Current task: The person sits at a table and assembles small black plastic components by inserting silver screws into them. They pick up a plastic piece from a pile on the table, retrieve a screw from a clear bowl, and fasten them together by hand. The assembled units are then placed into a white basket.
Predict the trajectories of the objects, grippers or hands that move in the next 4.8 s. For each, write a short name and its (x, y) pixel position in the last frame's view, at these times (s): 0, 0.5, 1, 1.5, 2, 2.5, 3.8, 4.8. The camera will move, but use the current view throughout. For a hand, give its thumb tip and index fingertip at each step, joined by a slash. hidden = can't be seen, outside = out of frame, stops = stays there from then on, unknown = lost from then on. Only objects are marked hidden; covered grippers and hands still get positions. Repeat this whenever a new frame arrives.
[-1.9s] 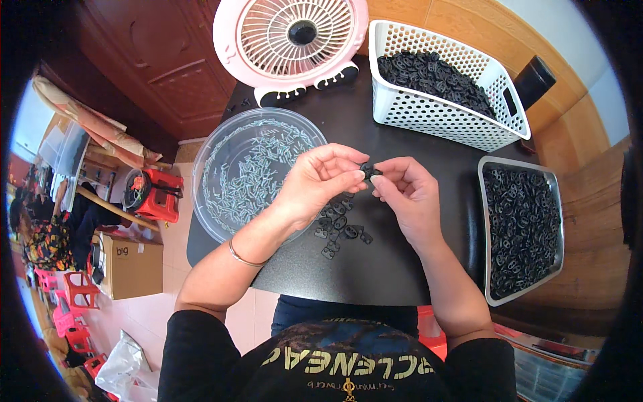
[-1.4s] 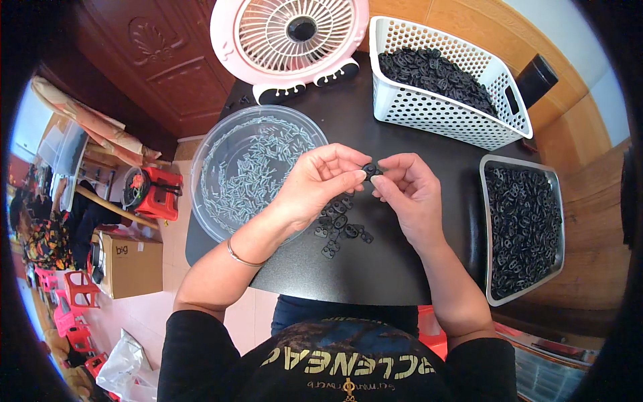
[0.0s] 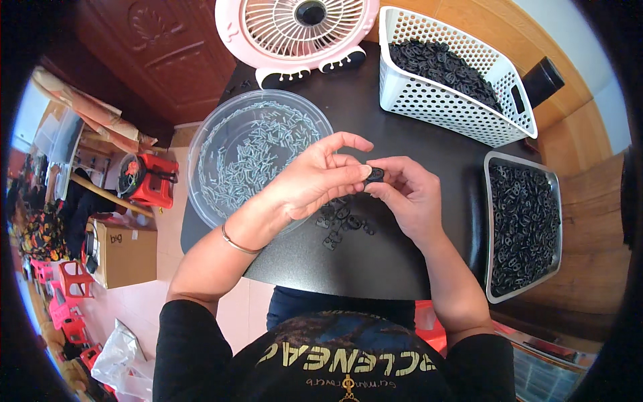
black plastic buckle: (375, 174) (376, 173) (376, 161) (378, 165) (377, 166) (376, 163) (375, 165) (376, 172)
right hand: (369, 186)/(372, 164) (369, 185)/(373, 159) (374, 175)/(377, 145) (377, 178)/(375, 149) (376, 179)/(373, 151) (377, 177)/(377, 150) (375, 179)/(375, 153) (369, 184)/(373, 159)

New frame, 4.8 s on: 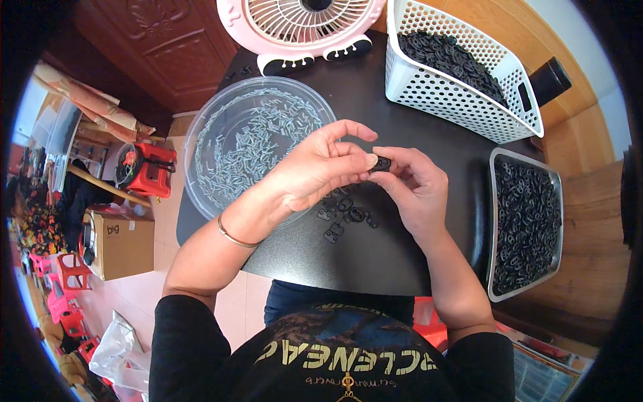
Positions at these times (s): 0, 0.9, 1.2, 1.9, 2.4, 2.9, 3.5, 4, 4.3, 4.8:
small silver screws: hidden hidden hidden hidden (372, 134) (369, 161) (363, 137) (375, 152) stops
left hand: (370, 159)/(373, 137) (358, 161)/(362, 139) (215, 129)/(217, 121) (219, 129)/(218, 125) (366, 140)/(364, 130) (366, 157)/(374, 153) (361, 137)/(367, 145) (370, 147)/(371, 159) (372, 153)/(371, 161) (370, 156)/(369, 160)
right hand: (373, 177)/(378, 150) (477, 45)/(491, 28) (435, 135)/(434, 118) (404, 159)/(401, 149) (368, 182)/(356, 173) (379, 184)/(379, 172) (391, 168)/(389, 161) (388, 159)/(385, 151) stops

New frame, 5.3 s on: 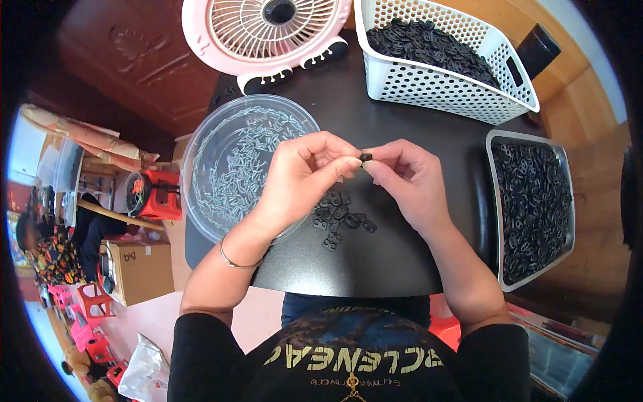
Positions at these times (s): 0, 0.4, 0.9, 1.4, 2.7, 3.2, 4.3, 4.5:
small black plastic insert: (366, 158) (368, 152) (365, 154) (366, 155) (389, 133) (380, 145) (368, 158) (369, 158)
black oval plastic buckle shell: hidden hidden hidden hidden hidden (359, 179) (354, 163) (355, 160)
small silver screws: (361, 161) (361, 153) (358, 154) (360, 158) (380, 134) (372, 147) hidden hidden
left hand: (354, 162)/(354, 158) (353, 150)/(356, 148) (354, 154)/(353, 162) (354, 158)/(353, 156) (355, 228)/(367, 206) (357, 191)/(368, 176) (349, 165)/(352, 152) (351, 161)/(354, 147)
right hand: (371, 165)/(369, 155) (374, 161)/(372, 152) (372, 162)/(370, 154) (371, 162)/(369, 155) (391, 142)/(387, 124) (384, 153)/(378, 136) (372, 166)/(367, 151) (373, 165)/(368, 150)

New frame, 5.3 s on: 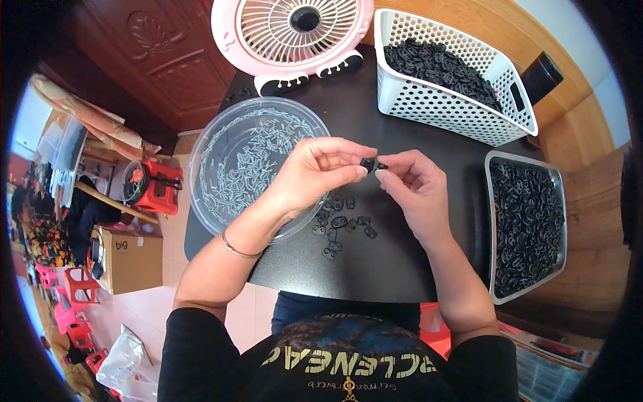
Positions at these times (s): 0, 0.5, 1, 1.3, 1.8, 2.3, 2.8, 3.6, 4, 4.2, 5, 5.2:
black oval plastic buckle shell: (368, 164) (370, 165) (371, 164) (370, 166) (369, 174) (371, 176) (370, 179) (371, 179) (371, 150) (396, 145) (476, 142) (472, 144)
left hand: (362, 173)/(370, 154) (363, 173)/(365, 159) (362, 171)/(366, 159) (362, 171)/(367, 159) (360, 168)/(360, 159) (359, 169)/(359, 157) (360, 173)/(358, 160) (360, 172)/(359, 153) unknown
right hand: (381, 176)/(382, 162) (378, 177)/(383, 165) (378, 177)/(383, 167) (376, 178)/(382, 167) (367, 190)/(368, 161) (365, 192)/(367, 164) (362, 192)/(368, 167) (363, 190)/(368, 165) (382, 167)/(391, 148) (386, 157)/(395, 139) (467, 153)/(474, 131) (461, 154)/(468, 134)

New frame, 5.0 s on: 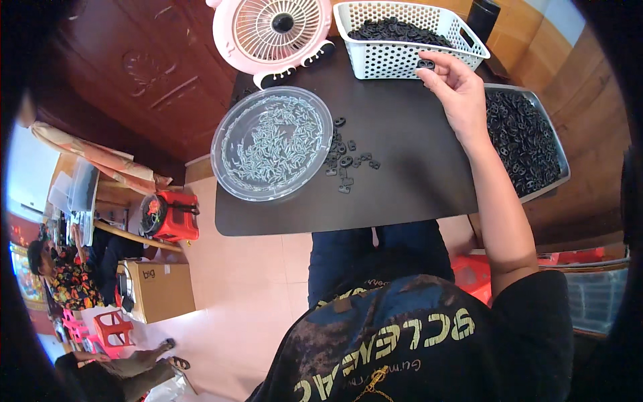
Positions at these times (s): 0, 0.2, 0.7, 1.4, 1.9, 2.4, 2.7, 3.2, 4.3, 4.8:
black oval plastic buckle shell: (426, 64) (423, 67) (394, 107) (390, 116) (391, 115) (389, 115) (392, 115) (389, 121) hidden hidden
left hand: (328, 294)/(330, 281) (326, 293)/(329, 279) (325, 294)/(329, 276) (322, 287)/(328, 265) (320, 287)/(327, 262) (318, 284)/(327, 257) (321, 285)/(329, 256) (306, 346)/(333, 307) (295, 320)/(295, 322) (225, 160)/(222, 154)
right hand: (421, 73)/(422, 58) (418, 75)/(418, 62) (389, 116)/(390, 103) (386, 123)/(389, 112) (386, 124)/(389, 111) (385, 123)/(389, 111) (387, 124)/(391, 112) (388, 127)/(390, 116) (374, 116)/(367, 102) (368, 126)/(362, 114)

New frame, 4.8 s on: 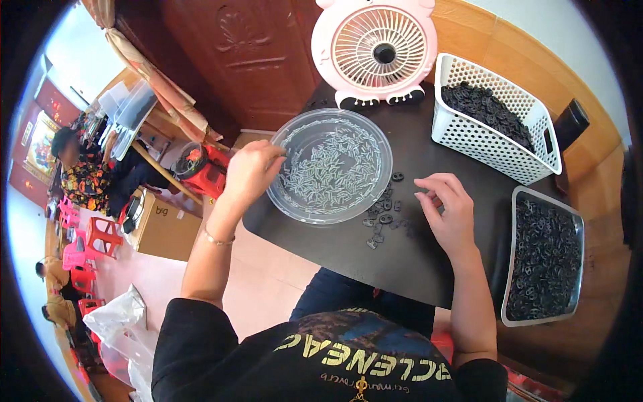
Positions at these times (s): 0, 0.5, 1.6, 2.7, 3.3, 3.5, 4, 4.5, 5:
small black plastic insert: hidden hidden (402, 205) (425, 174) (430, 171) (427, 172) (425, 174) (429, 173) (438, 177)
small silver screws: hidden hidden (408, 160) (420, 173) (422, 170) (420, 170) (419, 173) hidden hidden
left hand: (280, 161)/(280, 153) (288, 150)/(286, 151) (407, 158)/(412, 153) (416, 176)/(419, 156) (417, 167)/(417, 170) (417, 165)/(416, 176) (417, 174)/(416, 176) (420, 175)/(418, 176) (421, 178)/(418, 176)
right hand: (423, 195)/(423, 182) (425, 193)/(427, 173) (408, 208)/(406, 200) (428, 179)/(429, 176) (433, 175)/(432, 172) (430, 176)/(431, 174) (427, 178)/(428, 175) (432, 177)/(432, 173) (438, 178)/(437, 175)

